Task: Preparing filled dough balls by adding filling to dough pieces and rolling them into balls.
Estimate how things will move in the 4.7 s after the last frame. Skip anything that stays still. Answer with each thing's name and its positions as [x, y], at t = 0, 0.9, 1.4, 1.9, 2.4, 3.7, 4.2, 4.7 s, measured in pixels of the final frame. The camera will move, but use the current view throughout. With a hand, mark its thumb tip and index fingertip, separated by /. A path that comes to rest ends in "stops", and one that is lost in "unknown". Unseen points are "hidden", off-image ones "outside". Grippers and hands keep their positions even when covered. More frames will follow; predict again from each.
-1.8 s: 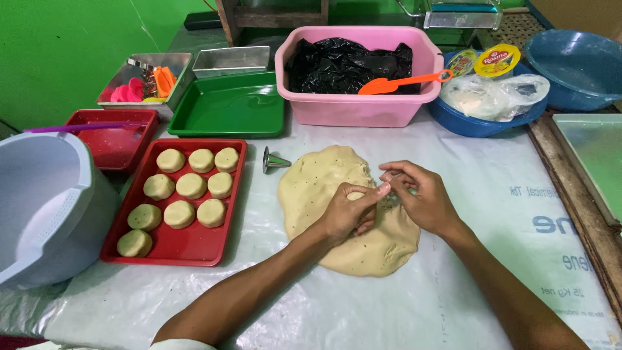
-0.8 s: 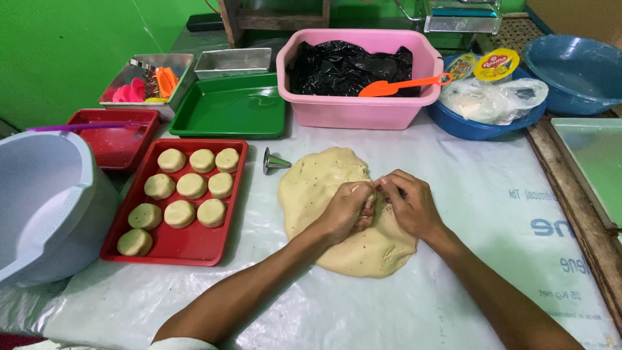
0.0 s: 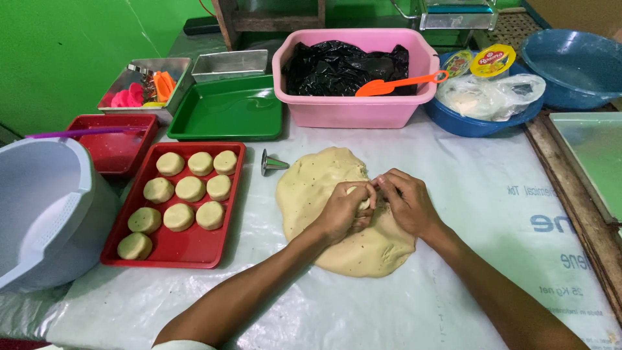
small dough ball: [360, 203] [357, 208] [377, 207] [427, 197] [381, 192] [341, 194] [347, 196] [350, 198]
left hand: [371, 195]/[376, 205] [374, 184]/[371, 197] [344, 164]/[376, 155] [352, 165]/[384, 175] [343, 161]/[380, 173] [355, 165]/[351, 200] [355, 168]/[357, 201] [359, 170]/[363, 196]
right hand: [378, 175]/[382, 199] [377, 179]/[376, 194] [359, 204]/[361, 172] [397, 174]/[412, 203] [383, 196]/[364, 183] [392, 215]/[387, 200] [401, 212]/[395, 212] [399, 184]/[392, 176]

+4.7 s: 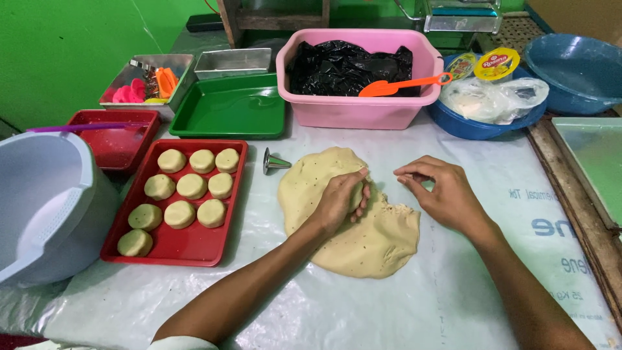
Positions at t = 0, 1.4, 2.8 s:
small dough ball: [355, 196] [355, 198] [367, 201]
left hand: [364, 168]/[368, 195] [390, 195]/[366, 215] [388, 208]/[376, 217]
right hand: [404, 183]/[397, 175] [468, 157]/[466, 144] [558, 224]/[556, 215]

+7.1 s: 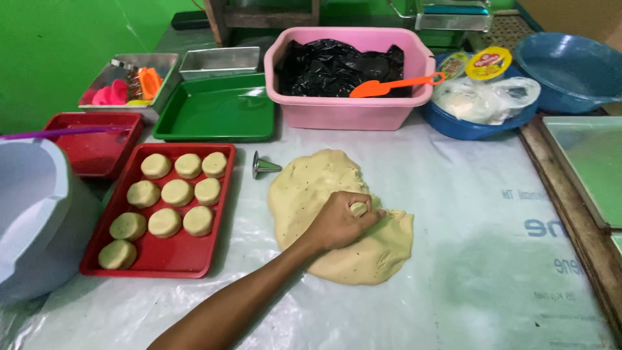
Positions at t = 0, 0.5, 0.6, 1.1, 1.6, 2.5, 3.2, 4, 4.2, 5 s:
small dough ball: [358, 210] [356, 207] [352, 204] [348, 188] [382, 189] [328, 180] [360, 187] [366, 188] [337, 191] [334, 185]
left hand: [382, 216]/[366, 225] [380, 213]/[363, 224] [380, 205]/[364, 219] [340, 170]/[356, 154] [332, 155]/[366, 172] [348, 161]/[356, 172] [323, 155]/[360, 159] [335, 159]/[360, 159] [326, 153]/[358, 152] [361, 172]/[350, 197]

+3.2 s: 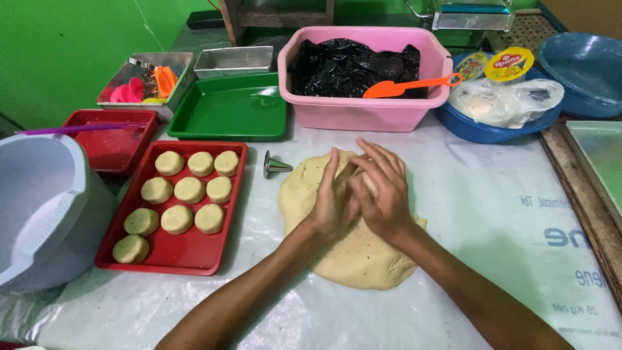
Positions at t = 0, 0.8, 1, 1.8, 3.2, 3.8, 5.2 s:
small dough ball: [366, 186] [372, 186] [343, 189] [340, 183] [336, 205] [338, 187] [346, 193]
left hand: [330, 153]/[367, 157] [341, 157]/[367, 157] [333, 151]/[365, 150] [367, 170]/[357, 195] [312, 151]/[352, 155] [363, 176]/[364, 182] [372, 178]/[361, 201]
right hand: [354, 175]/[350, 157] [376, 160]/[360, 174] [335, 189]/[339, 152] [354, 198]/[347, 155] [313, 236]/[322, 170] [370, 178]/[364, 169] [405, 228]/[408, 224]

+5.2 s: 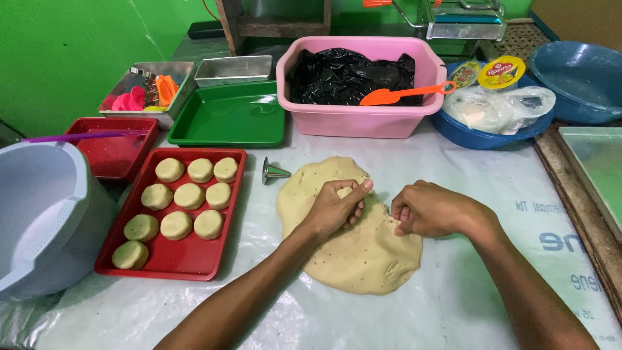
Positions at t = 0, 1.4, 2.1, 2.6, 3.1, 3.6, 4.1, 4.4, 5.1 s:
small dough ball: [346, 197] [351, 203] [354, 198] [353, 207] [346, 204] [351, 205] [404, 202] [406, 196] [345, 193]
left hand: [372, 183]/[362, 205] [359, 184]/[370, 186] [360, 196]/[372, 177] [358, 193]/[376, 191] [360, 176]/[358, 221] [321, 156]/[364, 174] [330, 158]/[376, 167] [359, 176]/[381, 174] [361, 181]/[372, 178]
right hand: [404, 232]/[407, 228] [372, 186]/[370, 171] [378, 177]/[372, 174] [376, 174]/[370, 178] [392, 164]/[386, 162] [334, 221]/[332, 174] [363, 183]/[372, 194] [381, 169]/[392, 204] [344, 209]/[363, 148]

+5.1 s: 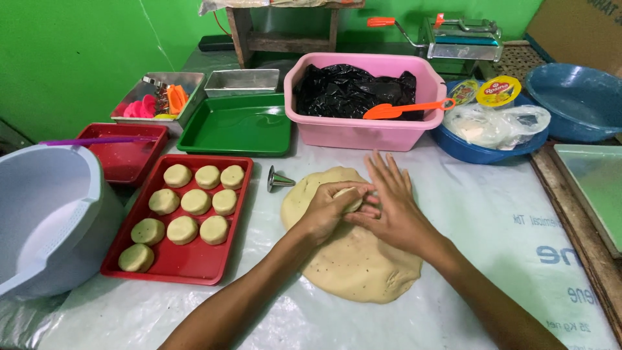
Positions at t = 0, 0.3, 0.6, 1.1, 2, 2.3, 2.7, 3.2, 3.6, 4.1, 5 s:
small dough ball: [348, 199] [347, 203] [350, 207] [352, 210] [354, 209] [355, 208] [358, 208] [359, 209] [358, 209] [352, 214] [348, 211]
left hand: [365, 189]/[374, 186] [372, 195]/[368, 211] [374, 202]/[358, 226] [377, 203]/[365, 227] [365, 208]/[365, 220] [369, 201]/[364, 222] [375, 208]/[366, 221] [375, 207]/[367, 223] [373, 209]/[365, 222] [360, 194]/[366, 217] [355, 184]/[363, 210]
right hand: [347, 215]/[367, 156] [359, 211]/[367, 152] [372, 188]/[364, 174] [373, 188]/[366, 181] [361, 208]/[355, 199] [365, 199]/[362, 195] [372, 197]/[368, 186] [366, 210]/[357, 199] [379, 189]/[370, 181] [389, 216]/[383, 212] [368, 234]/[379, 220]

